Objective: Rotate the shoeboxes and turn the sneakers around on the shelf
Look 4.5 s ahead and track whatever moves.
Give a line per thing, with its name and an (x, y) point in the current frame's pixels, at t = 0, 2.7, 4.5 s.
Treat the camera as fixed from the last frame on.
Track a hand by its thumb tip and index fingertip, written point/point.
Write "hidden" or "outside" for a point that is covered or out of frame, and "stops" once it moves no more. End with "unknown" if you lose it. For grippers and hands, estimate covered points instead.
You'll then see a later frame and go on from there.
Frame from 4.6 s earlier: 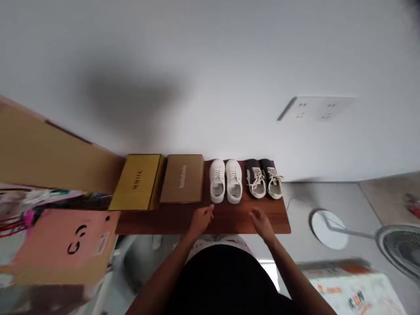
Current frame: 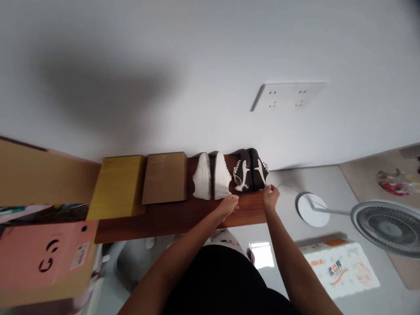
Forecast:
yellow MMOK shoebox: (119, 186) (98, 194) (98, 195)
right hand: (268, 187)/(267, 187) (110, 205)/(124, 200) (104, 217)/(120, 204)

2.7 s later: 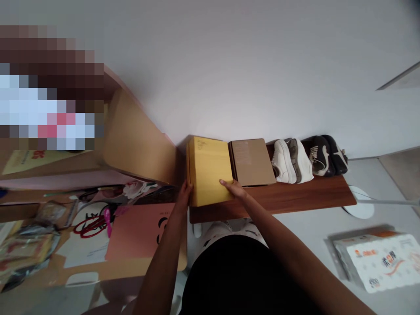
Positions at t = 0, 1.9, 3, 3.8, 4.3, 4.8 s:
right hand: (219, 181)/(219, 180) (222, 190)/(222, 182) (222, 182)/(223, 179) (264, 167)/(262, 162) (263, 166)/(264, 165) (273, 167)/(265, 169)

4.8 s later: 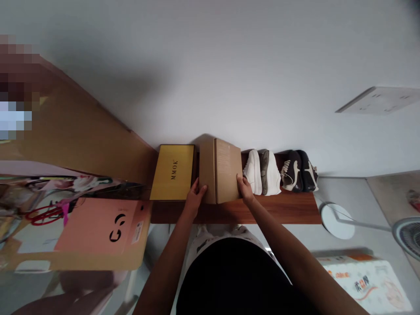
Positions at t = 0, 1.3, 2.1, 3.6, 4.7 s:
right hand: (238, 177)/(234, 178) (240, 191)/(242, 177) (238, 186)/(235, 187) (277, 191)/(279, 188) (270, 193)/(269, 188)

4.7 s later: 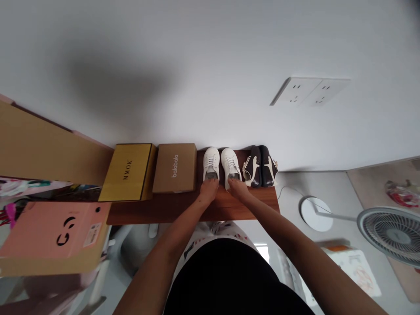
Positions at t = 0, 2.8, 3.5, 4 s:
yellow MMOK shoebox: (128, 171) (128, 171) (128, 171) (119, 174)
black sneaker with cream laces: (253, 167) (250, 164) (244, 171) (244, 171)
black sneaker with cream laces: (267, 166) (267, 165) (259, 171) (259, 171)
left hand: (214, 187)/(216, 185) (258, 181)/(257, 178) (127, 201)/(129, 204) (118, 210)/(115, 207)
right hand: (228, 191)/(229, 186) (266, 184)/(265, 180) (183, 194)/(186, 196) (169, 201)/(188, 195)

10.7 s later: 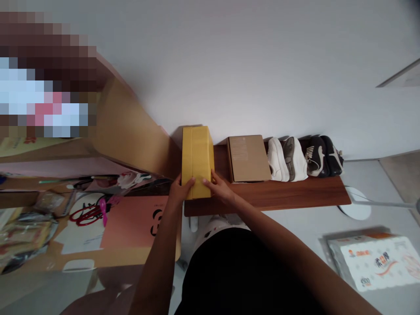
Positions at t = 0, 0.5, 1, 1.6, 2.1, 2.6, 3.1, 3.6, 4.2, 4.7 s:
yellow MMOK shoebox: (198, 162) (201, 166) (212, 166) (204, 165) stops
left hand: (195, 180)/(190, 174) (199, 182)/(193, 176) (197, 181)/(201, 182) (190, 183)/(186, 178) (191, 181)/(187, 177) (191, 180)/(184, 175) (238, 166)/(230, 163) (230, 164)/(233, 167) (242, 174)/(238, 172) (248, 177)/(235, 171)
right hand: (204, 181)/(206, 171) (206, 181)/(206, 176) (222, 182)/(226, 169) (220, 179)/(217, 175) (218, 178)/(218, 173) (221, 176)/(224, 170) (264, 165)/(267, 160) (258, 163)/(262, 163) (264, 167)/(260, 166) (257, 177)/(250, 170)

